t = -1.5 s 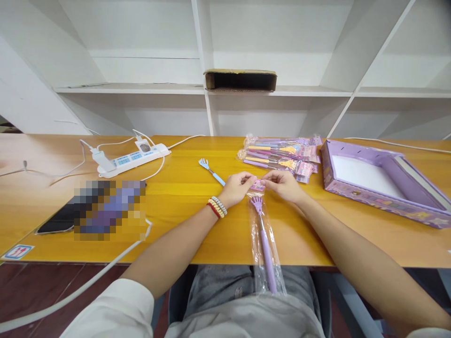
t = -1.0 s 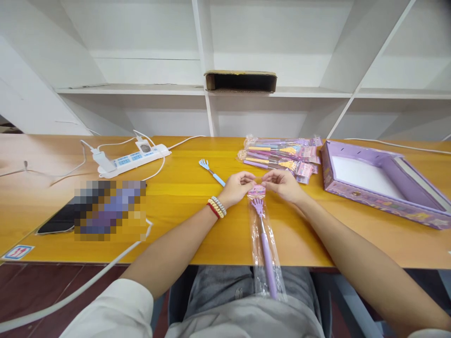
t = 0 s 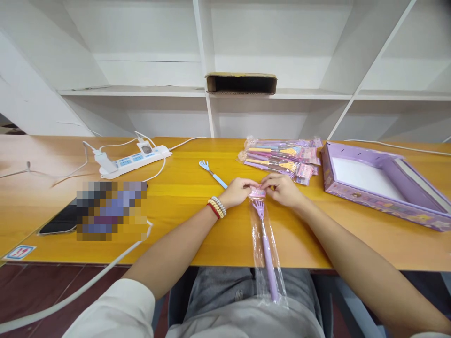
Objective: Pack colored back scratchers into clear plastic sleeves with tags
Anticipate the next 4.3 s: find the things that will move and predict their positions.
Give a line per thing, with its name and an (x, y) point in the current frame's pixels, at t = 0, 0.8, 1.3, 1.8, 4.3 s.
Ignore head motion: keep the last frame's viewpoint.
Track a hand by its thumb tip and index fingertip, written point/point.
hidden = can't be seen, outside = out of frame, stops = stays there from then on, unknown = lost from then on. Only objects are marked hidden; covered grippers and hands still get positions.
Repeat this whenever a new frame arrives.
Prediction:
purple back scratcher in clear sleeve: (266, 243) (264, 241) (264, 239) (270, 204) hidden
left hand: (253, 190)/(261, 188) (253, 190)/(259, 187) (251, 190)/(258, 188) (264, 192)/(260, 180) (223, 171)/(222, 169)
right hand: (269, 189)/(260, 191) (261, 192)/(258, 190) (262, 192)/(257, 188) (282, 167)/(282, 166) (284, 135)/(283, 137)

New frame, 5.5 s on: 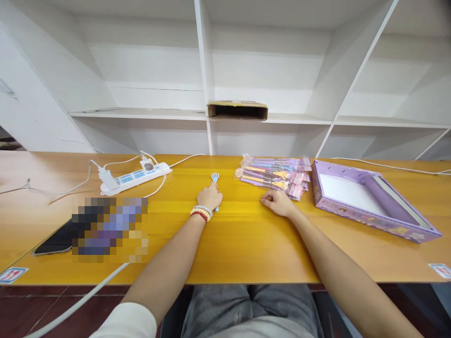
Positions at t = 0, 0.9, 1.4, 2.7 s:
purple cardboard display box: (365, 198) (362, 197) (375, 195) (352, 193)
right hand: (264, 201)/(263, 202) (312, 196)/(315, 196) (318, 196)/(319, 195) (314, 198)/(319, 199)

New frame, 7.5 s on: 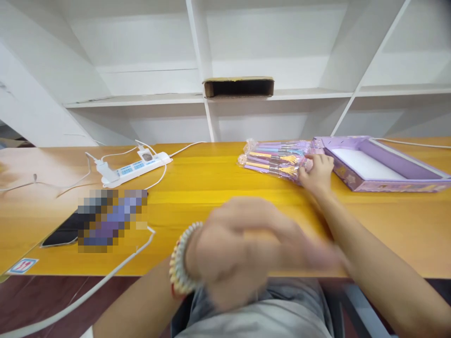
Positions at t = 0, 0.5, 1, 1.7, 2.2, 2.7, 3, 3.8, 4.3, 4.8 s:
yellow telescopic back scratcher: hidden hidden hidden hidden hidden (284, 153) (284, 153) (290, 151) (292, 149) (268, 162)
clear plastic sleeve with pink tag: hidden hidden hidden hidden hidden (286, 153) (285, 154) (291, 152) (293, 150) (270, 163)
left hand: (269, 240)/(299, 232) (231, 185)/(234, 183) (235, 186)/(236, 184) (237, 188)/(238, 184) (240, 192)/(240, 187) (99, 278)/(104, 276) (72, 236)/(65, 225) (82, 236)/(49, 227) (77, 239)/(37, 229) unknown
right hand: (304, 164)/(306, 157) (289, 169)/(288, 159) (294, 165)/(299, 157) (292, 168)/(296, 153) (286, 168)/(288, 162) (298, 161)/(299, 160) (298, 161)/(299, 160) (303, 161)/(304, 158) (305, 160)/(306, 157) (285, 167)/(283, 161)

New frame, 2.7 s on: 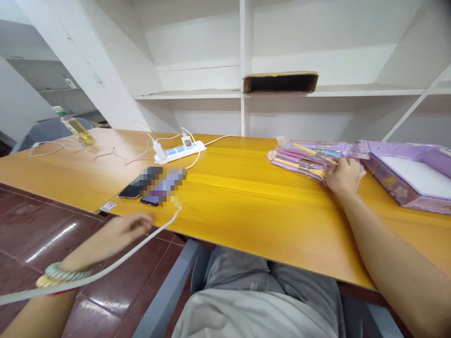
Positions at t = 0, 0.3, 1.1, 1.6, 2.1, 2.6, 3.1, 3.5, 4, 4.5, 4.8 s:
yellow telescopic back scratcher: (316, 153) (316, 154) (323, 152) (325, 150) (297, 160) (287, 166) (288, 159) (305, 163) (296, 170) (269, 155) (261, 155)
clear plastic sleeve with pink tag: (318, 154) (317, 154) (324, 153) (327, 151) (299, 161) (290, 167) (293, 158) (312, 160) (296, 173) (268, 153) (258, 152)
left hand: (152, 225)/(153, 225) (135, 193)/(131, 184) (141, 194)/(121, 184) (138, 195)/(115, 183) unknown
right hand: (331, 163)/(332, 162) (331, 164)/(332, 162) (337, 164)/(339, 162) (340, 163)/(341, 160) (315, 167)/(313, 161) (309, 172)/(301, 167) (310, 169)/(312, 165) (300, 167)/(295, 179) (294, 175)/(294, 182) (292, 179)/(293, 183) (288, 183)/(286, 183)

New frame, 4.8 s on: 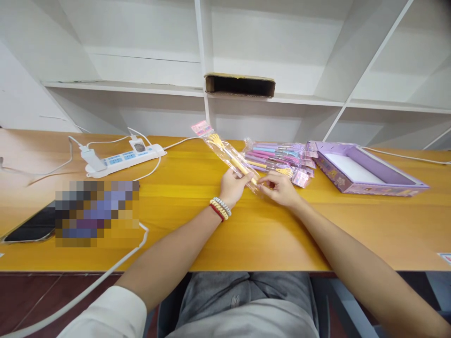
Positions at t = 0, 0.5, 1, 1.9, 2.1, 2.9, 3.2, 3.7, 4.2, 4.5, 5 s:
yellow telescopic back scratcher: (231, 160) (228, 167) (242, 173) (244, 180) (243, 179) (276, 156) (284, 156) (274, 173) (280, 174) (277, 174) (268, 181)
clear plastic sleeve with pink tag: (228, 156) (222, 164) (229, 168) (228, 170) (224, 168) (221, 184) (220, 189) (217, 203) (216, 189) (211, 181) (208, 185)
left hand: (254, 174)/(248, 171) (259, 177)/(257, 178) (231, 161)/(232, 166) (221, 157)/(220, 160) (218, 156)/(217, 160) unknown
right hand: (260, 186)/(258, 186) (260, 183)/(256, 184) (267, 187)/(272, 190) (264, 197)/(268, 198) (261, 195)/(267, 198) (281, 175)/(284, 177) (285, 163)/(283, 165) (271, 173)/(273, 183) (273, 174)/(276, 174) (273, 172)/(275, 178) (264, 186)/(260, 182)

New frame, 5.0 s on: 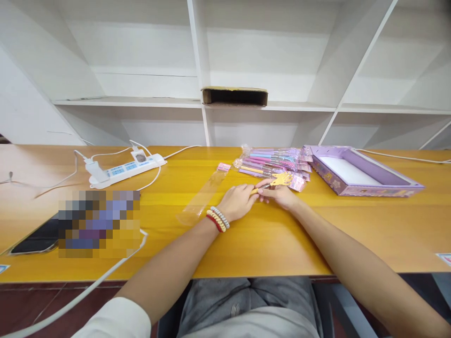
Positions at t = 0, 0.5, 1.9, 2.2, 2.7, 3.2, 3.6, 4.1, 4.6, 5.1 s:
yellow telescopic back scratcher: (264, 187) (255, 184) (251, 163) (253, 166) (257, 168) (252, 167) (243, 168) (247, 182) (264, 181) (272, 188)
left hand: (258, 195)/(256, 193) (251, 187)/(250, 187) (195, 163)/(195, 168) (179, 160)/(180, 171) (175, 161)/(177, 169) (173, 160)/(173, 168) (208, 161)/(203, 173) (244, 177)/(236, 192) (259, 190)/(261, 188) (271, 199)/(262, 193)
right hand: (260, 191)/(256, 187) (270, 172)/(267, 181) (341, 151)/(336, 160) (361, 157)/(357, 162) (366, 161)/(367, 161) (365, 160)/(351, 163) (302, 158)/(296, 165) (267, 175)/(265, 170) (270, 174)/(270, 169) (258, 183)/(259, 201)

